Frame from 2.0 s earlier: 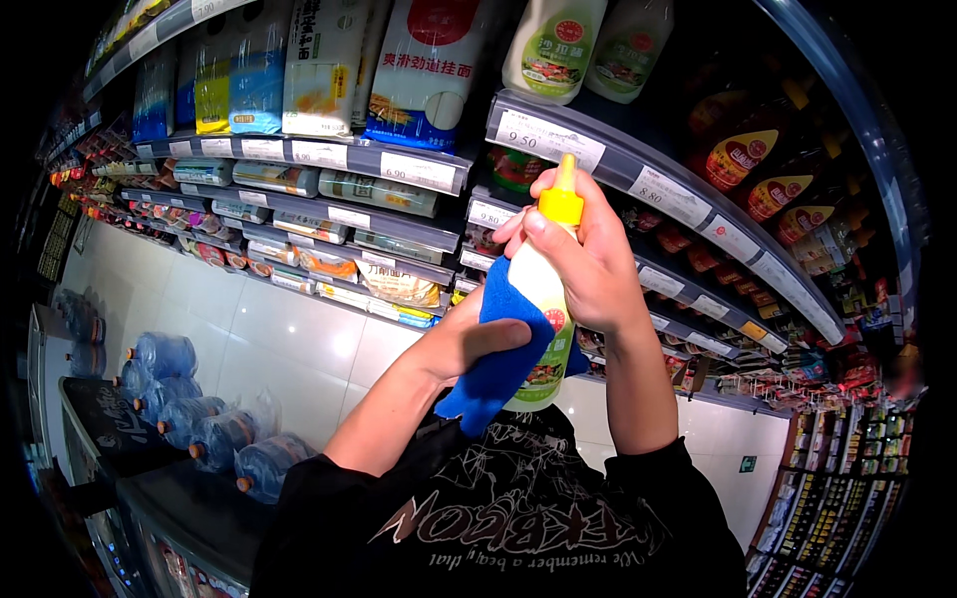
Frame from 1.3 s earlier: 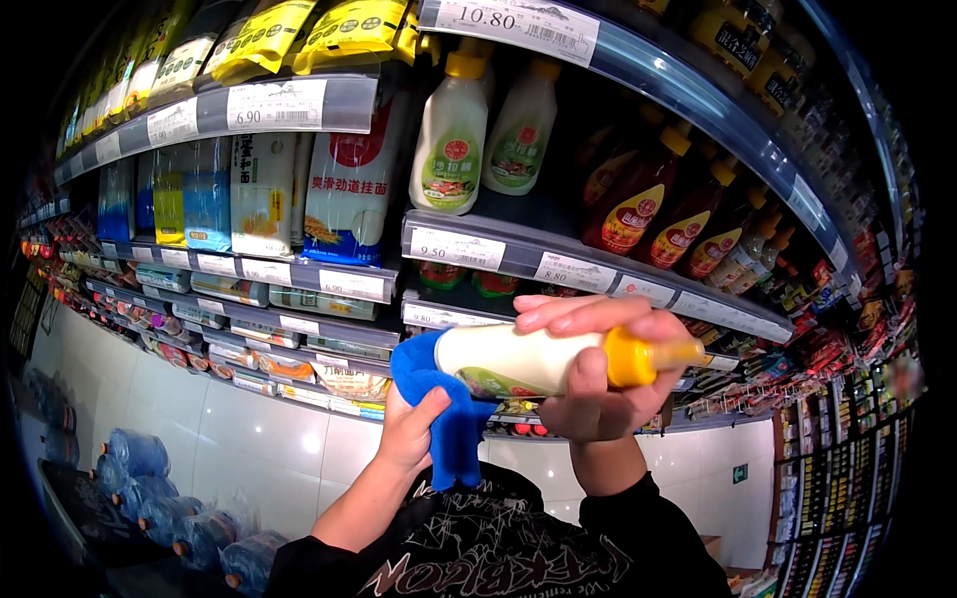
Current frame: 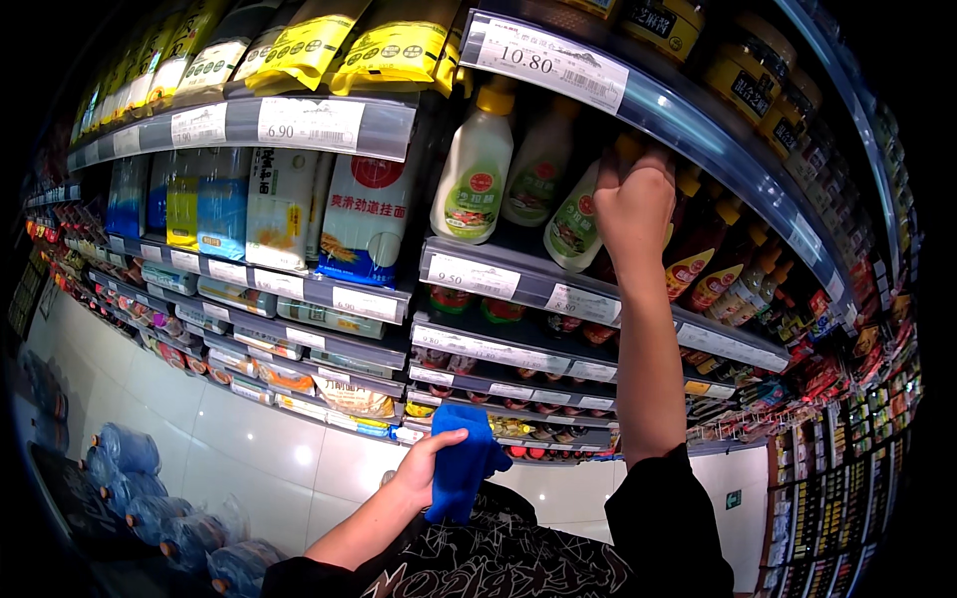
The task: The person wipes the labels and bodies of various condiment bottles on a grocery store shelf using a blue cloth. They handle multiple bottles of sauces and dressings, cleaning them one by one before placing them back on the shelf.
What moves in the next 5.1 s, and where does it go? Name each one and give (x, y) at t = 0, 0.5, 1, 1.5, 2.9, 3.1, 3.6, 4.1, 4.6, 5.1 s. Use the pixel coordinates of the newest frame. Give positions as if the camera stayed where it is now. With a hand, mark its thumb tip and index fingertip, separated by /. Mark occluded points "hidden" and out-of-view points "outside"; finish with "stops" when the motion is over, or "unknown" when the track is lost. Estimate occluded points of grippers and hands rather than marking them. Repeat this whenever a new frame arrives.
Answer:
blue cloth: (462, 459) (462, 455) (461, 458) (455, 463) (429, 419) (447, 411) (447, 416) (454, 442) (423, 423) (412, 424)
white dressing bottle with yellow cap: (538, 167) (529, 175) (532, 171) (545, 195) (485, 414) (512, 392) (518, 386) (471, 422) (440, 409) (435, 426)
left hand: (463, 432)/(487, 435) (460, 428)/(481, 436) (460, 431)/(481, 438) (446, 425)/(480, 427) (409, 393)/(450, 378) (447, 414)/(432, 369) (447, 385)/(451, 368) (471, 404)/(475, 394) (403, 375)/(422, 372) (393, 386)/(438, 366)
right hand: (602, 155)/(628, 168) (543, 156)/(571, 123) (553, 137)/(569, 131) (560, 176)/(589, 146) (520, 442)/(523, 435) (589, 367)/(567, 375) (568, 340)/(551, 347) (479, 351)/(448, 360) (445, 454)/(457, 433) (465, 449)/(442, 463)

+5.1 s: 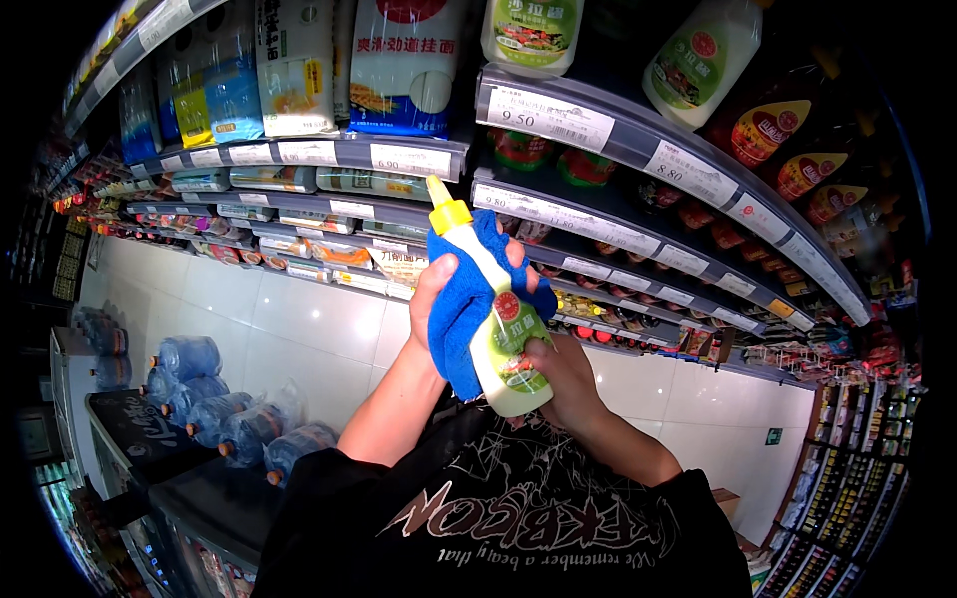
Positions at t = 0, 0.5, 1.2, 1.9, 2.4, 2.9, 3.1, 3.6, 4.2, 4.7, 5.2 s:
blue cloth: (464, 311) (494, 337) (524, 362) (506, 338) (482, 330) (481, 352) (464, 357) (617, 235) (623, 123) (624, 125) (622, 164)
white dressing bottle with yellow cap: (703, 57) (703, 57) (703, 57) (703, 57) (703, 57) (703, 57) (703, 57) (703, 57) (702, 36) (685, 18) (697, 17)
white dressing bottle with yellow cap: (495, 311) (493, 292) (515, 260) (590, 293) (555, 314) (760, 187) (757, 192) (772, 240) (716, 280) (717, 265) (800, 185)
left hand: (439, 261)/(502, 235) (485, 330)/(491, 253) (534, 345)/(512, 264) (506, 298)/(528, 283) (485, 288)/(501, 285) (448, 289)/(510, 322) (456, 297)/(504, 320) (677, 205)/(671, 129) (693, 85)/(637, 43) (672, 74)/(628, 46) (655, 86)/(634, 53)
right hand: (529, 345)/(501, 358) (526, 363)/(557, 320) (581, 344)/(595, 271) (555, 302)/(574, 244) (514, 338)/(559, 284) (713, 223)/(854, 221) (723, 230)/(848, 214) (788, 245)/(838, 227) (714, 286)/(776, 258) (717, 273)/(776, 244) (800, 177)/(861, 177)

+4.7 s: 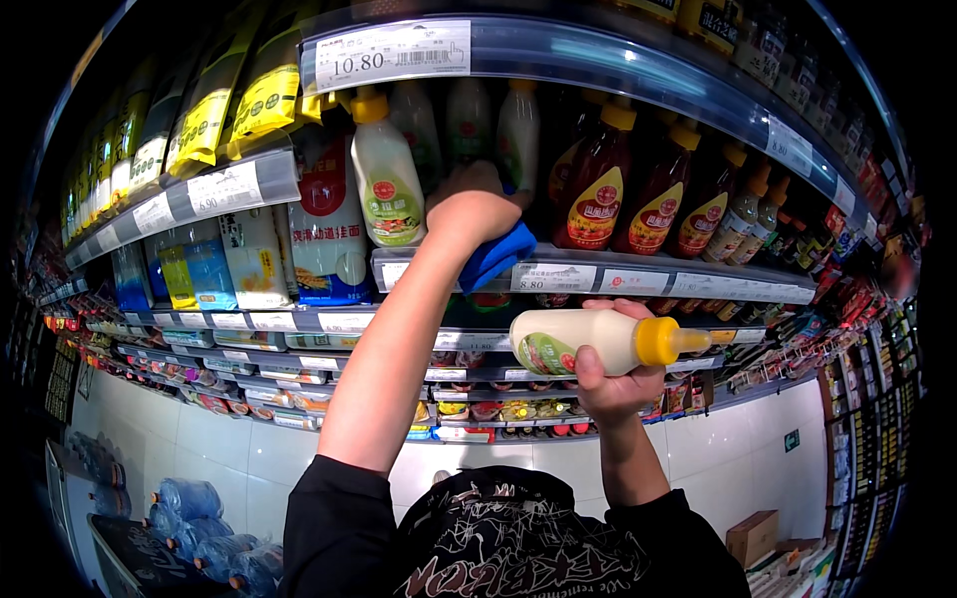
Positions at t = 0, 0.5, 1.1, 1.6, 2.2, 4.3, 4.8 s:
blue cloth: (498, 254) (490, 293) (460, 409) (458, 418) (426, 447) (404, 425) (461, 438)
white dressing bottle with yellow cap: (586, 342) (618, 249) (528, 171) (538, 176) stops
white dressing bottle with yellow cap: (468, 123) (468, 123) (468, 123) (468, 123) hidden (485, 368) (527, 406)
left hand: (522, 196)/(489, 183) (497, 221)/(480, 197) (486, 363)/(487, 323) (487, 376)/(491, 342) (454, 435)/(461, 417) (375, 376)/(429, 350) (452, 383)/(504, 390)
right hand: (570, 352)/(618, 306) (582, 256)/(655, 210) (496, 161)/(537, 146) (522, 148)/(566, 97) (436, 80)/(452, 46) (527, 375)/(548, 303) (543, 393)/(564, 372)

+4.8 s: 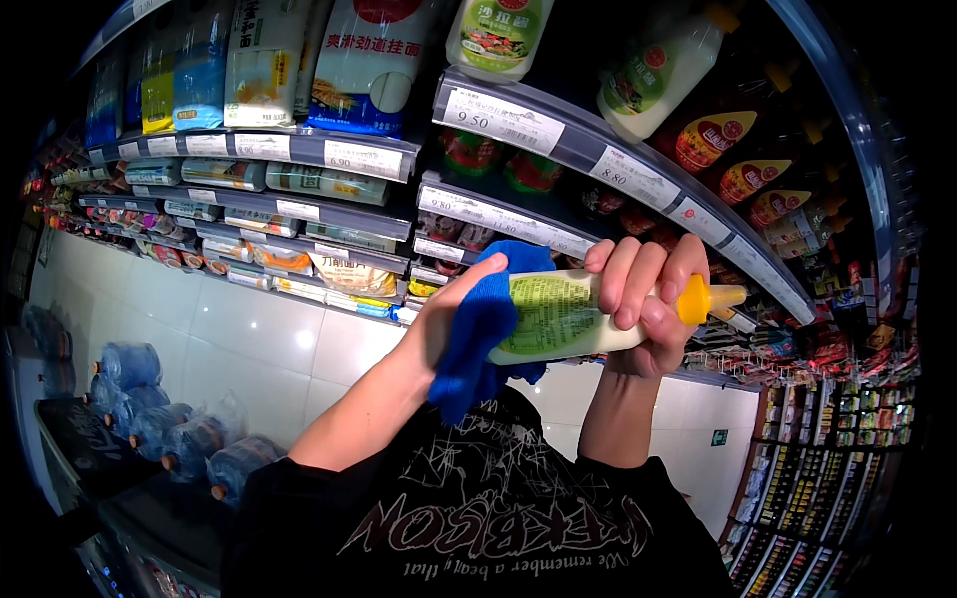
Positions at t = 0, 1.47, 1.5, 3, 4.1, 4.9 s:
blue cloth: (478, 329) (441, 346) (435, 346) (450, 346) (451, 363) (423, 329)
white dressing bottle with yellow cap: (586, 311) (466, 303) (463, 303) (461, 325) (519, 319) (453, 355)
left hand: (489, 259)/(542, 284) (450, 290)/(467, 278) (440, 284)/(459, 278) (447, 334)/(450, 285) (474, 333)/(487, 298) (427, 290)/(438, 307)
right hand: (652, 303)/(669, 286) (463, 243)/(456, 238) (464, 246)/(454, 235) (504, 397)/(541, 352) (492, 318)/(496, 287) (420, 356)/(440, 326)

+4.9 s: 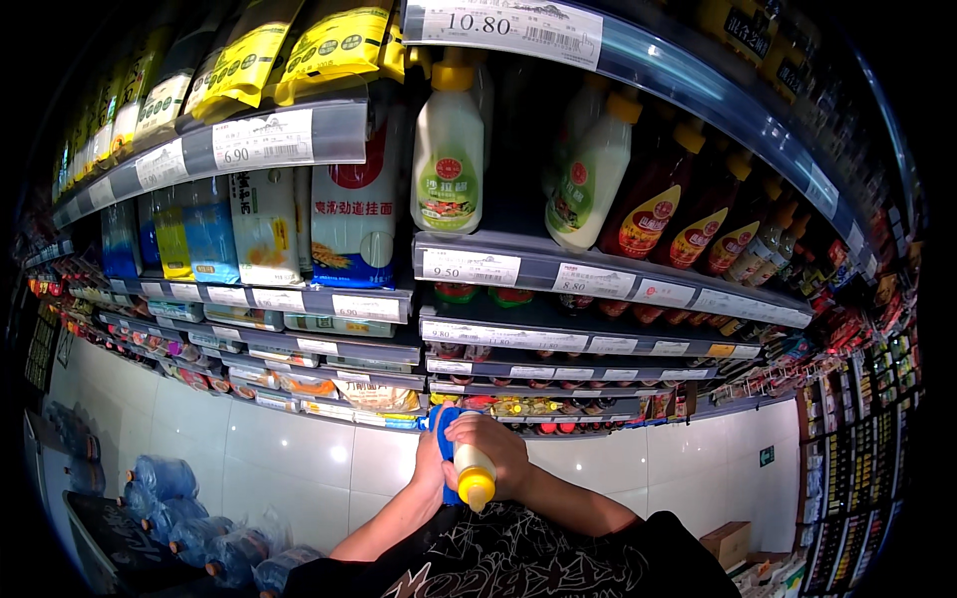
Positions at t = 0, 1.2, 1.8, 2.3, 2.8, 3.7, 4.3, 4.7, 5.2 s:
blue cloth: (444, 441) (544, 295) (528, 289) (546, 304) (544, 309) (526, 402) (478, 396) (456, 361) (447, 304)
white dressing bottle with yellow cap: (589, 176) (589, 176) (576, 140) (570, 124) hidden hidden hidden hidden hidden
white dressing bottle with yellow cap: (471, 460) (657, 268) (626, 228) (579, 181) (588, 162) (567, 202) stops
left hand: (442, 408)/(454, 421) (568, 266)/(551, 209) (564, 255)/(553, 205) (556, 276)/(517, 203) (568, 282)/(543, 209) (542, 392)/(554, 331) (493, 378)/(499, 332) (467, 333)/(465, 290) (454, 274)/(449, 228)
right hand: (442, 466)/(454, 441) (630, 268)/(682, 234) (592, 221)/(639, 187) (551, 189)/(582, 145) (577, 159)/(633, 125) (493, 32)/(509, 6) (494, 8)/outside (497, 17)/outside (489, 36)/(509, 8)

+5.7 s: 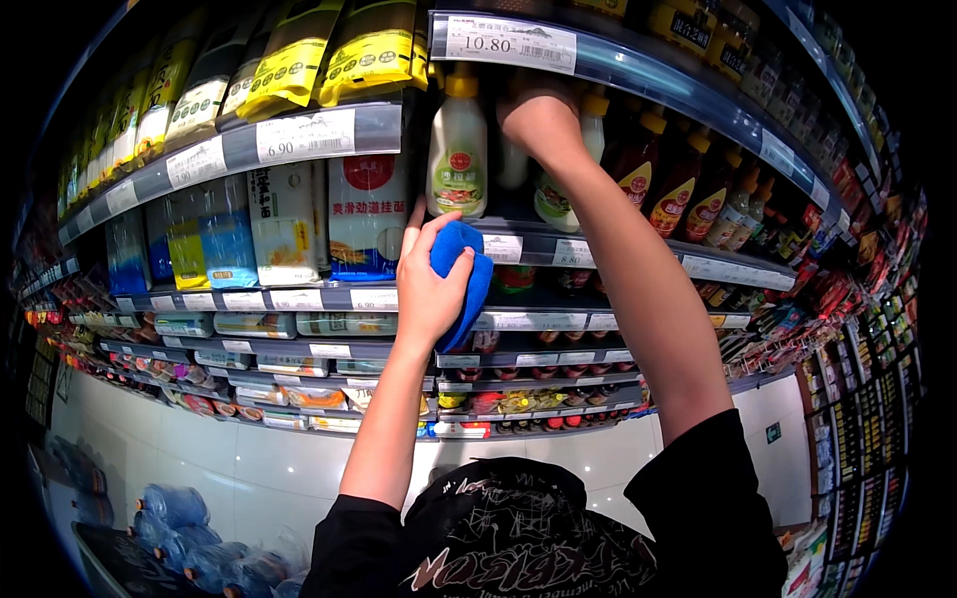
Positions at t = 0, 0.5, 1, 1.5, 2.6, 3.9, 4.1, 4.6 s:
blue cloth: (461, 281) (414, 337) (462, 399) (496, 423) (463, 396) (488, 413) (490, 431) (488, 434)
white dressing bottle with yellow cap: (568, 179) (568, 179) (568, 179) (568, 179) (568, 179) (568, 179) (568, 179) (542, 158)
white dressing bottle with yellow cap: (513, 154) (595, 216) (523, 345) (515, 382) (484, 398) (465, 366) (471, 380) (474, 379)
left hand: (466, 253)/(457, 217) (369, 314)/(412, 275) (431, 355)/(486, 334) (491, 372)/(513, 377) (438, 378)/(465, 346) (504, 403)/(472, 362) (503, 418)/(478, 378) (500, 423)/(482, 381)
right hand: (496, 98)/(512, 80) (635, 219)/(663, 198) (554, 277)/(559, 275) (496, 315)/(490, 313) (553, 383)/(530, 364) (541, 327)/(551, 306) (571, 180)/(628, 149) (545, 155)/(562, 131)

